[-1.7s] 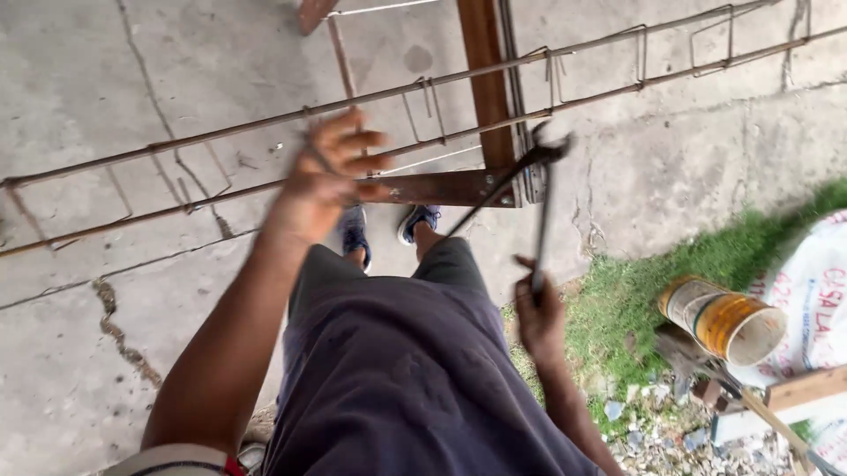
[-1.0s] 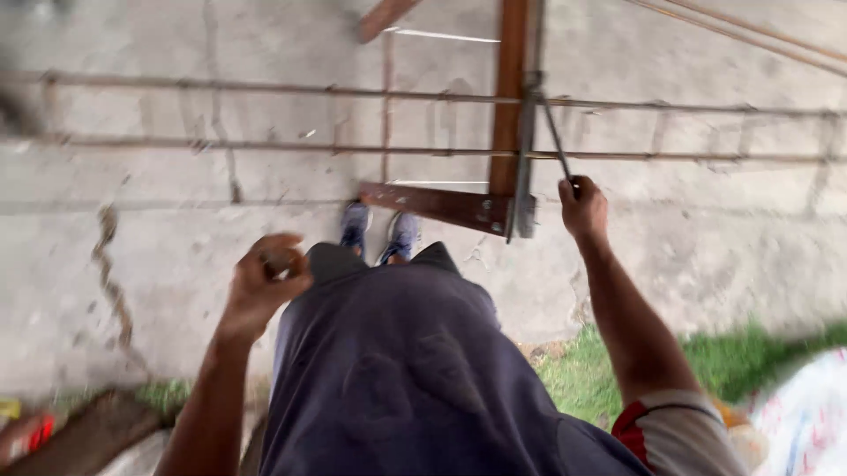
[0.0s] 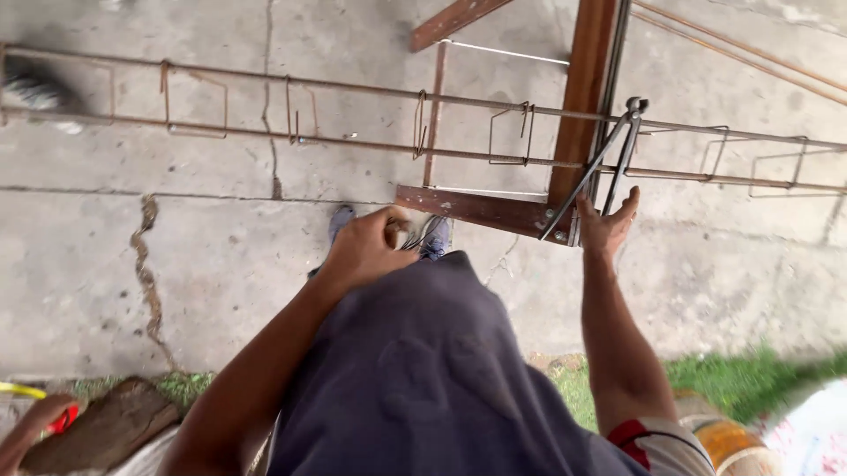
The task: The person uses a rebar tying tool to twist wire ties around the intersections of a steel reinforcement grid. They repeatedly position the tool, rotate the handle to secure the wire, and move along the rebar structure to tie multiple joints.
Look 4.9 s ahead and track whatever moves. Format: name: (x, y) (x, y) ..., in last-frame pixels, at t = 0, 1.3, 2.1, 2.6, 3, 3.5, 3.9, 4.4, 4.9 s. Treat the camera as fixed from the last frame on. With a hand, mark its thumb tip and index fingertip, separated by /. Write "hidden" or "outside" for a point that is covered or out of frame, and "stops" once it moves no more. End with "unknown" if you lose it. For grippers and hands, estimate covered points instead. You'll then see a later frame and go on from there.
small coil of tie wire: (405, 238) (228, 238) (297, 276) (213, 310) (275, 270) (326, 251) (322, 191) (313, 160) (325, 169)
rectangular steel stirrup: (421, 123) (421, 123) (421, 123) (421, 123) (421, 123) (421, 123) (421, 123) (312, 106) (304, 100)
left hand: (418, 254)/(406, 231) (153, 215)/(195, 193) (152, 170)/(220, 145) (144, 147)/(176, 156) (213, 150)/(232, 157) (286, 144)/(280, 99) (280, 104)/(267, 61) (304, 93)/(301, 63) (305, 116)/(293, 66)
right hand: (579, 191)/(638, 186) (395, 256)/(376, 241) (293, 232)/(291, 244) (228, 261)/(207, 277) (278, 256)/(275, 272) (336, 230)/(332, 232) (309, 175)/(320, 170) (301, 139)/(309, 141) (305, 148)/(313, 152)

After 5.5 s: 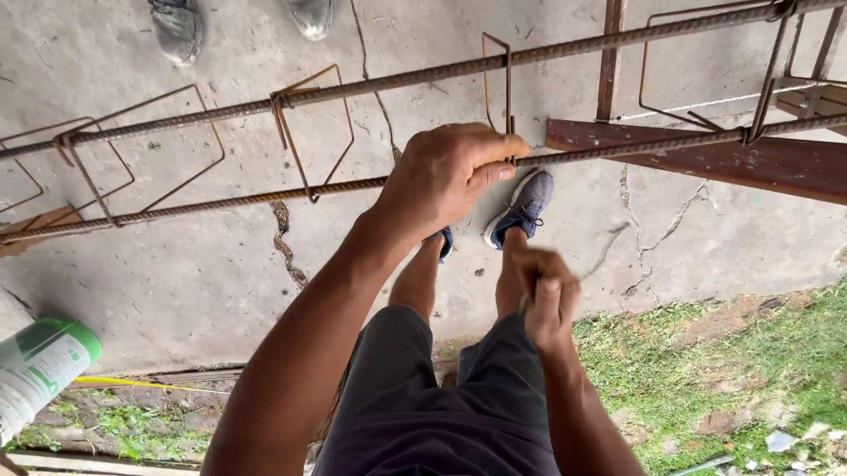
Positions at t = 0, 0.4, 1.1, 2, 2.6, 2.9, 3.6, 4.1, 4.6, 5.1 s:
small coil of tie wire: (540, 288) (531, 201) (528, 190) (525, 191) (533, 208) (530, 209) (529, 200) (531, 198) (530, 192) (529, 202)
left hand: (509, 171)/(528, 146) (510, 170)/(523, 148) (513, 170)/(524, 139) (515, 170)/(527, 146) (537, 238)/(543, 209) (535, 235)/(538, 216) (500, 216)/(493, 212) (497, 146)/(482, 130) (491, 155)/(496, 127) (451, 161)/(432, 144)
right hand: (547, 269)/(514, 257) (526, 194)/(522, 158) (511, 176)/(513, 172) (514, 175)/(508, 189) (519, 193)/(509, 197) (514, 177)/(510, 186) (522, 176)/(513, 186) (519, 171)/(515, 175) (521, 175)/(519, 167) (517, 178)/(513, 177)

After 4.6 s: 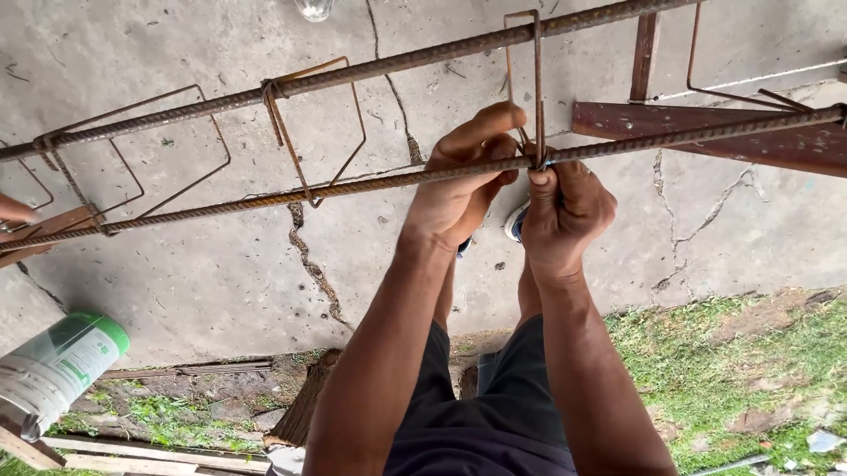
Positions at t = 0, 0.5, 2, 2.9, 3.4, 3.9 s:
small coil of tie wire: (557, 193) (556, 204) (554, 192) (572, 221) (578, 227) (551, 229)
rectangular steel stirrup: (527, 85) (527, 85) (539, 92) (490, 100) (564, 87) (522, 101)
left hand: (512, 152)/(517, 118) (465, 161)/(442, 141) (542, 187)/(530, 169) (550, 198)/(539, 178) (571, 189)/(559, 168) (541, 174)/(547, 160)
right hand: (546, 173)/(543, 163) (543, 177)/(536, 175) (526, 163)/(533, 183) (546, 210)/(550, 194) (550, 213)/(554, 198) (546, 209)/(543, 203)

